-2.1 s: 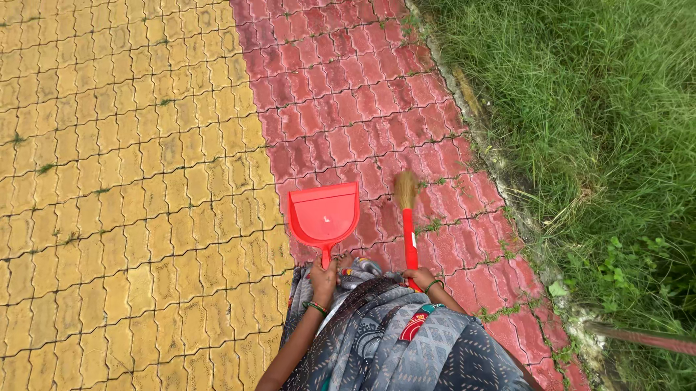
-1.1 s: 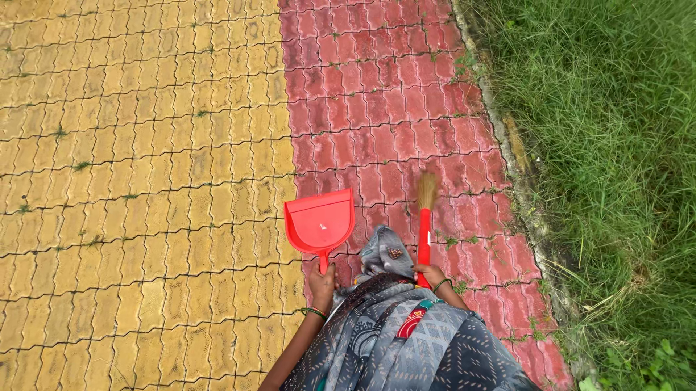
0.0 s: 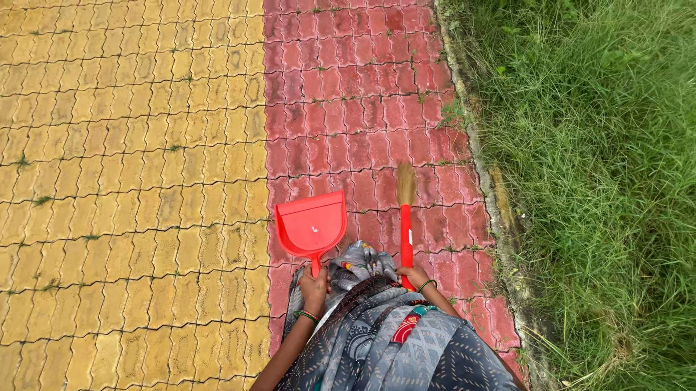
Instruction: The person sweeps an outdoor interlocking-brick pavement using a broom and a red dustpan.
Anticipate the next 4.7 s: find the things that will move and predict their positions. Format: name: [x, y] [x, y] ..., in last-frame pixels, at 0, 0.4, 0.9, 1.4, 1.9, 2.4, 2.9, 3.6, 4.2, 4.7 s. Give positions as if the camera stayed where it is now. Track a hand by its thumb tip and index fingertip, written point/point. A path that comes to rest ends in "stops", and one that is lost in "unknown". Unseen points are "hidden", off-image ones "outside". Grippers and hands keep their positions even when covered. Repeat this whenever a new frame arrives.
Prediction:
red plastic dustpan: [312, 226] [302, 143] [275, 106] [274, 82] [292, 33] outside outside outside outside outside
grass broom with red handle: [406, 220] [353, 169] [399, 128] [333, 86] [385, 42] [386, 10] outside outside outside outside
left hand: [328, 258]/[324, 259] [318, 174]/[314, 179] [292, 134]/[289, 135] [292, 103]/[289, 106] [308, 54]/[306, 59] [328, 19]/[326, 23] outside outside outside outside
right hand: [387, 261]/[385, 265] [365, 211]/[372, 217] [372, 150]/[372, 153] [340, 121]/[342, 128] [372, 69]/[371, 72] [375, 42]/[376, 49] [359, 16]/[360, 23] outside outside outside

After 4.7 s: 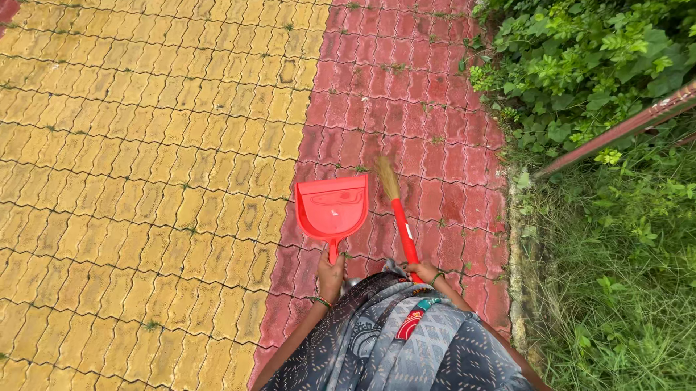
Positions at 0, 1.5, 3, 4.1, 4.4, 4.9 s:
red plastic dustpan: [333, 210] [346, 64] outside outside outside outside
grass broom with red handle: [399, 214] [411, 89] outside outside outside outside
left hand: [345, 245]/[342, 246] [357, 89]/[355, 94] outside outside outside outside
right hand: [393, 261]/[394, 268] [401, 113]/[401, 117] outside outside outside outside

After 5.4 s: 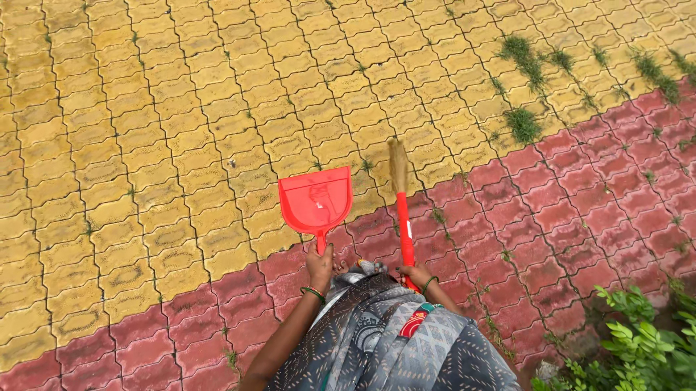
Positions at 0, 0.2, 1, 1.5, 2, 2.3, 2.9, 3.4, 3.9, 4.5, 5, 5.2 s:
red plastic dustpan: [316, 202] [304, 194] [266, 162] [265, 159] [244, 156] [198, 143] [150, 176] [93, 132] [96, 148] [35, 147] [2, 203] outside
grass broom with red handle: [402, 209] [358, 204] [354, 120] [311, 133] [310, 92] [250, 98] [180, 90] [133, 93] [113, 60] [45, 104] outside outside
left hand: [334, 235]/[330, 236] [323, 225]/[319, 227] [296, 184]/[294, 188] [303, 173]/[300, 177] [280, 164]/[280, 170] [238, 152]/[236, 156] [191, 171]/[192, 175] [135, 124]/[138, 130] [136, 127]/[140, 134] [77, 130]/[81, 136] [39, 174]/[45, 180] [24, 182]/[32, 187]
right hand: [387, 261]/[390, 268] [364, 253]/[371, 260] [352, 164]/[357, 171] [343, 152]/[358, 154] [330, 127]/[335, 130] [290, 127]/[296, 127] [209, 111]/[216, 113] [183, 95]/[188, 96] [149, 69]/[157, 69] [101, 87]/[106, 88] [26, 118]/[38, 119] outside/[6, 116]

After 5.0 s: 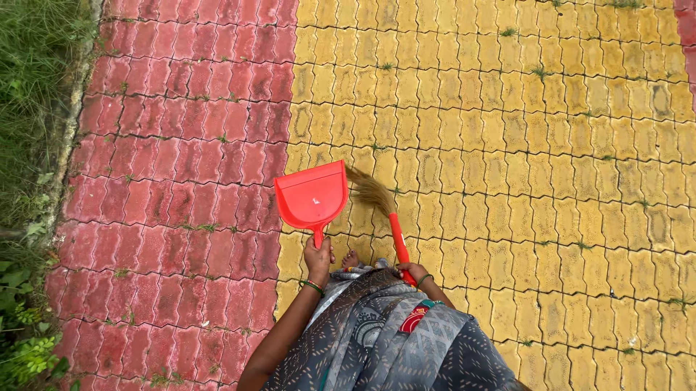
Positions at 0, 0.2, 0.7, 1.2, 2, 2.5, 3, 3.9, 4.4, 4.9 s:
red plastic dustpan: [312, 198] [312, 180] [318, 151] [354, 98] [322, 24] outside outside outside outside outside
grass broom with red handle: [394, 220] [419, 197] [385, 153] [442, 89] [378, 20] outside outside outside outside outside
left hand: [330, 233]/[326, 233] [329, 218]/[325, 219] [338, 183]/[335, 183] [373, 128]/[368, 130] [343, 53]/[340, 57] [327, 1]/[323, 4] outside outside outside outside
right hand: [381, 254]/[380, 261] [394, 230]/[390, 237] [392, 198]/[393, 205] [428, 119]/[432, 122] [384, 57]/[392, 66] outside outside outside outside outside

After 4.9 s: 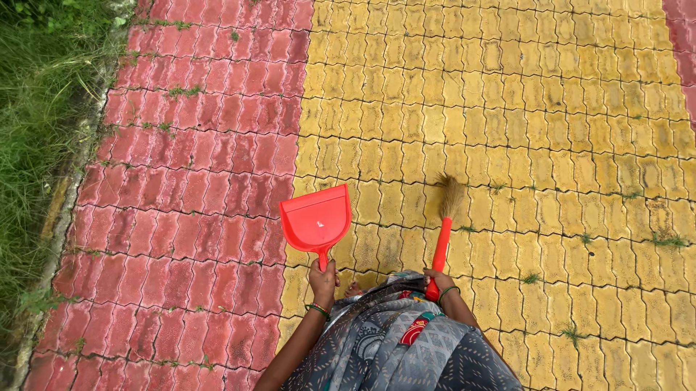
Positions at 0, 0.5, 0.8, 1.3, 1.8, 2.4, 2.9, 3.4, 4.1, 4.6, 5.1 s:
red plastic dustpan: [316, 222] [339, 169] [361, 136] [371, 113] [369, 46] [364, 17] outside outside outside outside outside
grass broom with red handle: [445, 231] [400, 164] [440, 133] [471, 101] [427, 61] outside outside outside outside outside outside
left hand: [334, 257]/[330, 257] [356, 202]/[351, 203] [379, 168]/[374, 170] [392, 142]/[387, 144] [386, 75]/[381, 78] [378, 43]/[373, 46] outside outside outside outside outside
right hand: [410, 255]/[418, 265] [400, 203]/[404, 209] [433, 167]/[438, 173] [452, 140]/[454, 147] [426, 93]/[434, 105] [426, 11]/[428, 24] outside outside outside outside outside

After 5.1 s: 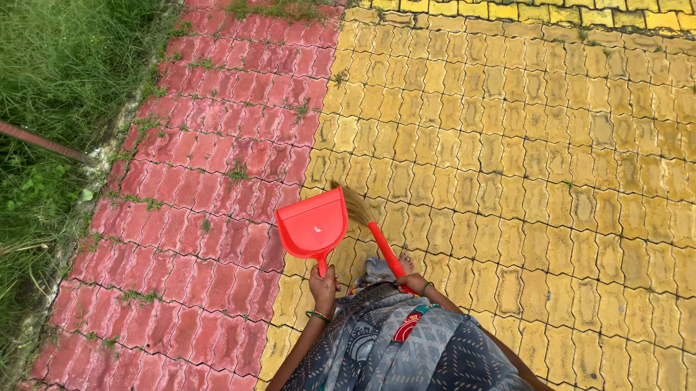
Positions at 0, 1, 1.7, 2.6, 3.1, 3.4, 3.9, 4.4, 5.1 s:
red plastic dustpan: [313, 225] [374, 147] [365, 65] [387, 11] outside outside outside outside outside
grass broom with red handle: [375, 230] [437, 144] [472, 76] [484, 13] outside outside outside outside outside
left hand: [333, 261]/[330, 262] [389, 181]/[385, 181] [379, 93]/[375, 95] [400, 36]/[397, 40] [430, 4]/[425, 8] outside outside outside outside
right hand: [379, 274]/[383, 284] [436, 186]/[438, 194] [440, 99]/[441, 106] [463, 35]/[463, 40] [477, 4]/[478, 10] outside outside outside outside

